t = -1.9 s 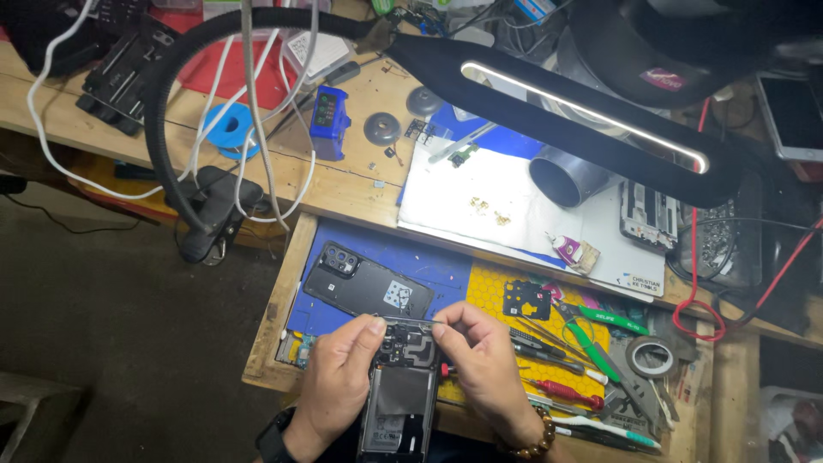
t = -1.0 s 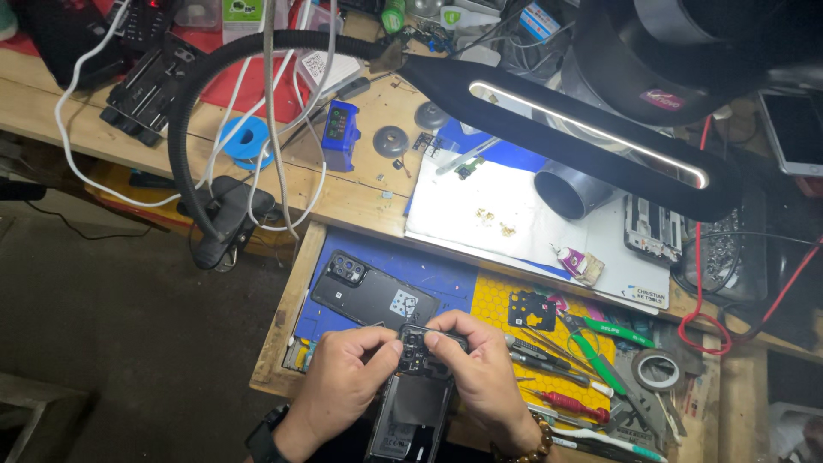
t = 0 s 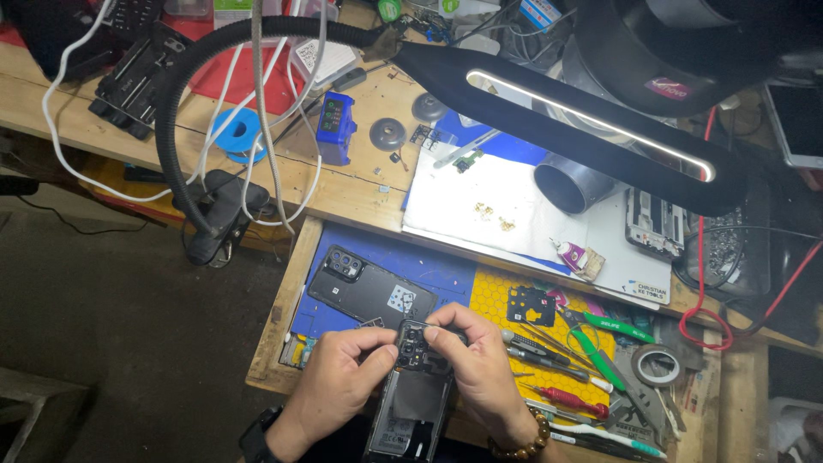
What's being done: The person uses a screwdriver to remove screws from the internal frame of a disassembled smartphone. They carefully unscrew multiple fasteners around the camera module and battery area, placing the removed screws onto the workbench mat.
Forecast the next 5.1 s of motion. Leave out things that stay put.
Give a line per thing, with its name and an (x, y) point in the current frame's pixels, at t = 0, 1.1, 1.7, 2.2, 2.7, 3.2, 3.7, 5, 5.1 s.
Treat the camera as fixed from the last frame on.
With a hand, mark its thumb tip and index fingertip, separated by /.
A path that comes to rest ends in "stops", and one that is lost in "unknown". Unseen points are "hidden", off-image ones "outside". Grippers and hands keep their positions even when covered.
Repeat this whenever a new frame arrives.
opened smartphone body: (413, 394) (423, 390) (420, 398) (423, 405) (424, 405) (430, 402) (437, 405) (483, 430) (491, 434)
black motherboard cover with flap: (423, 350) (432, 348) (430, 355) (433, 362) (433, 363) (439, 362) (452, 364) (519, 392) (536, 387)
left hand: (395, 349)/(412, 346) (410, 348)/(423, 347) (406, 347)/(414, 354) (411, 349)/(414, 361) (412, 350)/(416, 355) (412, 352)/(427, 359) (430, 389)/(444, 353) (477, 408)/(487, 379) (483, 410)/(492, 387)
right hand: (428, 334)/(427, 338) (438, 333)/(437, 337) (434, 340)/(434, 342) (434, 347)/(434, 350) (437, 348)/(436, 350) (445, 347)/(440, 345) (454, 382)/(463, 350) (544, 384)/(541, 371) (562, 379)/(552, 367)

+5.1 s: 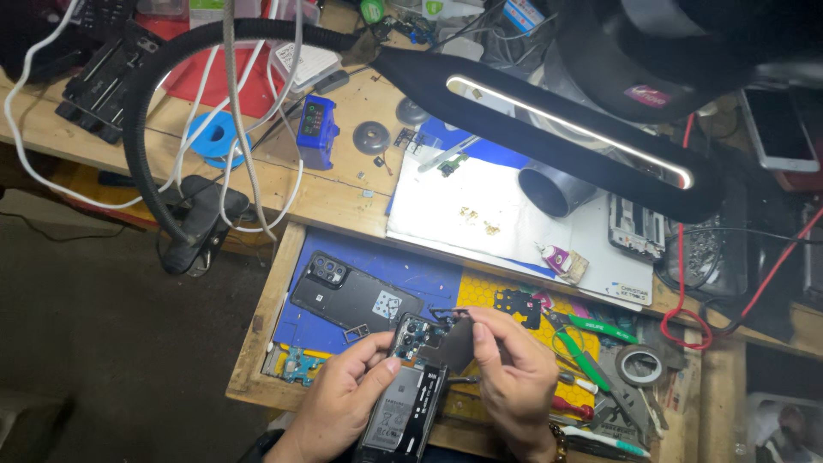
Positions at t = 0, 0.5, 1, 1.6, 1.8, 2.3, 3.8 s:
opened smartphone body: (406, 392) (408, 330) (389, 328) (386, 331) (394, 330) (393, 327) (395, 319)
black motherboard cover with flap: (451, 337) (474, 250) (478, 267) (417, 323) (417, 322) (417, 317) (405, 279)
left hand: (396, 365)/(413, 344) (387, 309)/(404, 291) (371, 293)/(387, 295) (370, 287)/(390, 297) (375, 288)/(396, 298) (373, 284)/(397, 295) (376, 281)/(398, 285)
right hand: (479, 327)/(470, 316) (503, 247)/(475, 239) (505, 261)/(477, 253) (434, 339)/(443, 314) (429, 347)/(433, 321) (449, 343)/(434, 323) (429, 311)/(423, 288)

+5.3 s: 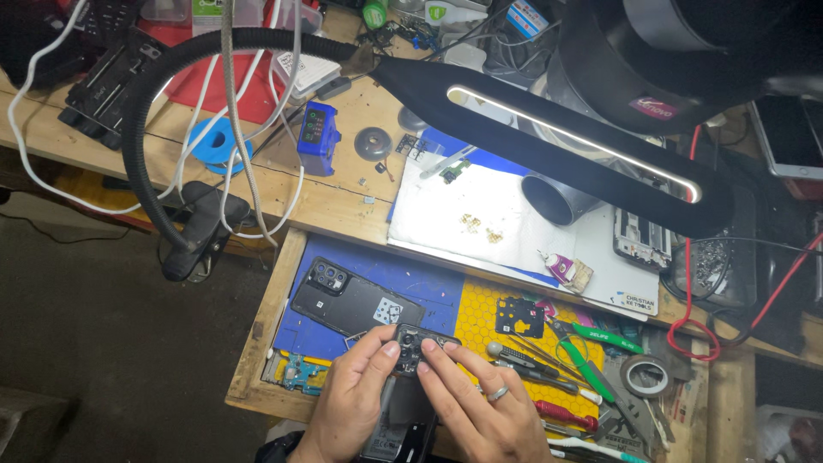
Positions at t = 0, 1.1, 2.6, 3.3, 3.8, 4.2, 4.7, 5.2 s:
opened smartphone body: (406, 397) (401, 405) (407, 412) (424, 403) (415, 403) (413, 399) (411, 388) (408, 395)
left hand: (392, 345)/(417, 340) (389, 349)/(400, 351) (395, 370)/(413, 364) (404, 362)/(421, 348) (425, 353)/(422, 346) (422, 344)/(415, 343) (429, 343)/(419, 336) (431, 350)/(441, 349)
right hand: (446, 396)/(431, 361) (439, 401)/(424, 362) (424, 350)/(422, 347) (441, 348)/(436, 342) (451, 344)/(429, 338) (452, 351)/(441, 354) (450, 340)/(435, 341) (458, 367)/(466, 348)

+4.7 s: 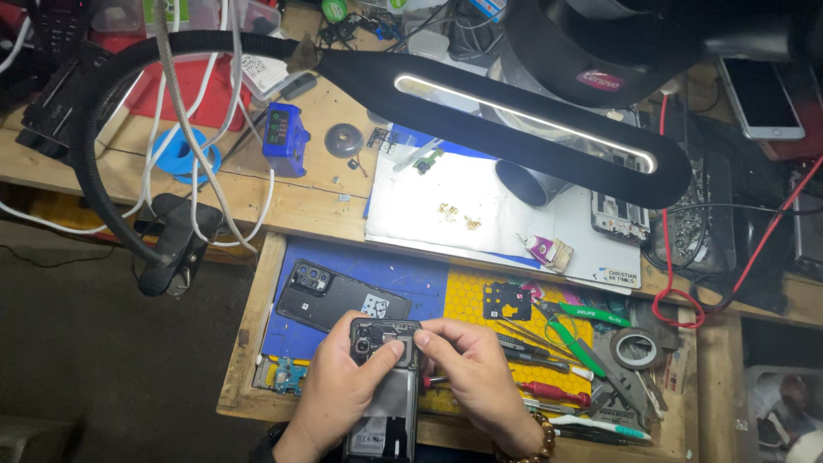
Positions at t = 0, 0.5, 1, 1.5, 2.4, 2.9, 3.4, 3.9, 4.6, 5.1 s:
opened smartphone body: (383, 392) (380, 399) (373, 417) (372, 417) (376, 395) (390, 390) (390, 395) (390, 387) (392, 392) (386, 393)
black motherboard cover with flap: (385, 346) (393, 355) (405, 376) (404, 375) (385, 348) (397, 342) (397, 347) (392, 341) (390, 345) (382, 344)
silver screwdriver with red cap: (437, 381) (437, 381) (437, 381) (437, 381) (437, 381) (437, 381) (437, 381) (437, 381) (462, 382) (492, 388)
left hand: (398, 344)/(388, 337) (399, 351)/(412, 348) (413, 374)/(422, 379) (412, 373)/(421, 376) (393, 362)/(393, 337) (402, 361)/(393, 330) (391, 359)/(399, 341) (394, 353)/(394, 331) (413, 363)/(418, 347) (407, 359)/(412, 345)
right hand: (420, 338)/(406, 341) (427, 366)/(430, 347) (437, 395)/(442, 388) (433, 393)/(440, 386) (440, 359)/(431, 329) (427, 347)/(423, 348) (417, 355)/(417, 352) (451, 354)/(447, 345) (473, 390)/(471, 374) (468, 392)/(511, 356)

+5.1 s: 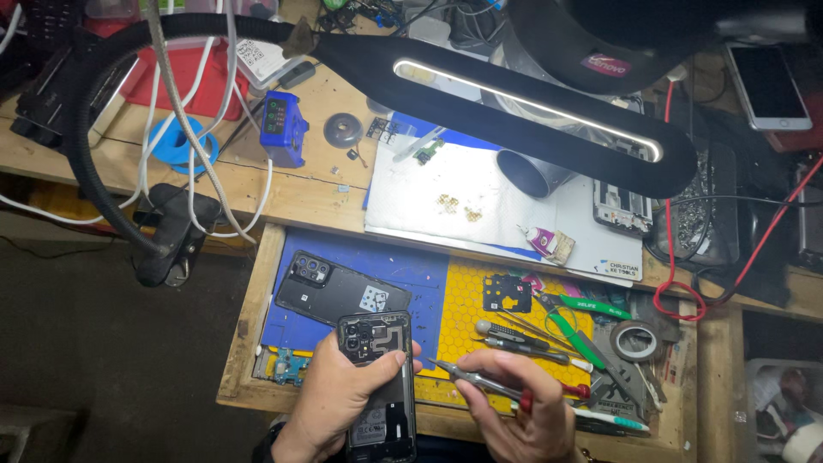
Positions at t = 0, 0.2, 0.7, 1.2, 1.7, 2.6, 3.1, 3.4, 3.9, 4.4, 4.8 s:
opened smartphone body: (379, 387) (378, 388) (376, 387) (375, 385) (376, 384) (376, 384) (372, 379) (372, 380) (381, 393) (298, 342) (248, 338)
black motherboard cover with flap: (375, 338) (374, 339) (372, 337) (371, 336) (372, 335) (373, 335) (367, 331) (366, 333) (382, 347) (283, 288) (235, 279)
silver screwdriver with red cap: (486, 383) (469, 386) (453, 390) (447, 366) (449, 358) (449, 356) (463, 344) (487, 335) (482, 312) (434, 307) (371, 266)
left hand: (401, 353)/(406, 339) (401, 355)/(407, 342) (398, 353)/(401, 340) (388, 352)/(392, 332) (387, 350)/(392, 330) (388, 351)/(391, 334) (385, 336)/(394, 331) (382, 335)/(395, 331) (399, 372)/(394, 336) (303, 327)/(299, 299) (248, 324)/(252, 288)
right hand: (462, 387)/(505, 352) (446, 388)/(486, 361) (435, 381)/(460, 370) (432, 375)/(449, 359) (423, 359)/(431, 334) (425, 360)/(437, 338) (447, 356)/(469, 327) (471, 340)/(498, 311) (475, 318)/(499, 303) (425, 315)/(442, 292) (366, 274)/(367, 252)

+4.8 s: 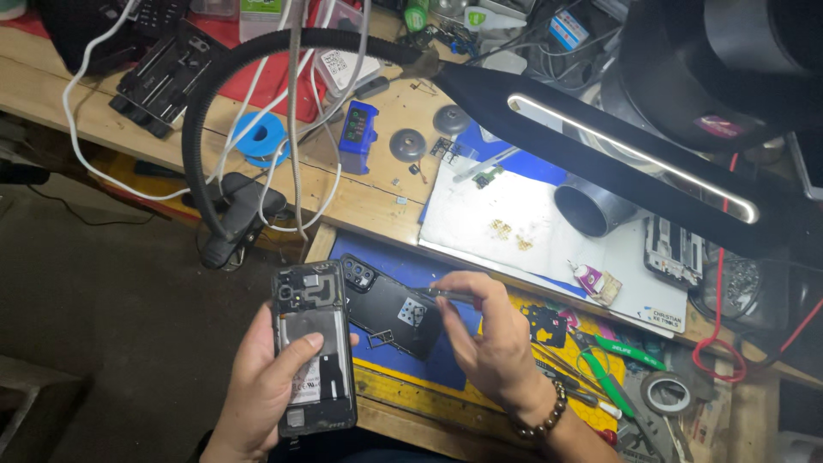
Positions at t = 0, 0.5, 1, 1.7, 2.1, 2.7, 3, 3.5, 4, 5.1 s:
opened smartphone body: (315, 347) (317, 333) (346, 328) (376, 326) (374, 332) (377, 338) (376, 338) (374, 337) (375, 337) (374, 367)
black motherboard cover with flap: (310, 287) (314, 276) (339, 273) (376, 273) (376, 281) (382, 288) (382, 288) (380, 287) (379, 287) (380, 313)
silver screwdriver with red cap: (453, 296) (410, 266) (457, 285) (463, 296) (456, 301) (430, 321) (425, 320) (423, 318) (423, 320) (409, 340)
left hand: (318, 334)/(323, 298) (318, 324)/(281, 258) (353, 312)/(365, 303) (391, 318)/(395, 317) (391, 327)/(398, 321) (372, 319)/(352, 267) (371, 321)/(357, 271) (370, 319)/(358, 274) (370, 319)/(357, 273) (370, 346)/(367, 299)
right hand: (442, 302)/(451, 281) (399, 275)/(406, 255) (451, 294)/(471, 270) (460, 305)/(475, 281) (457, 312)/(469, 285) (428, 328)/(449, 319) (421, 327)/(441, 321) (422, 328)/(444, 318) (421, 331)/(440, 322) (398, 354)/(401, 323)

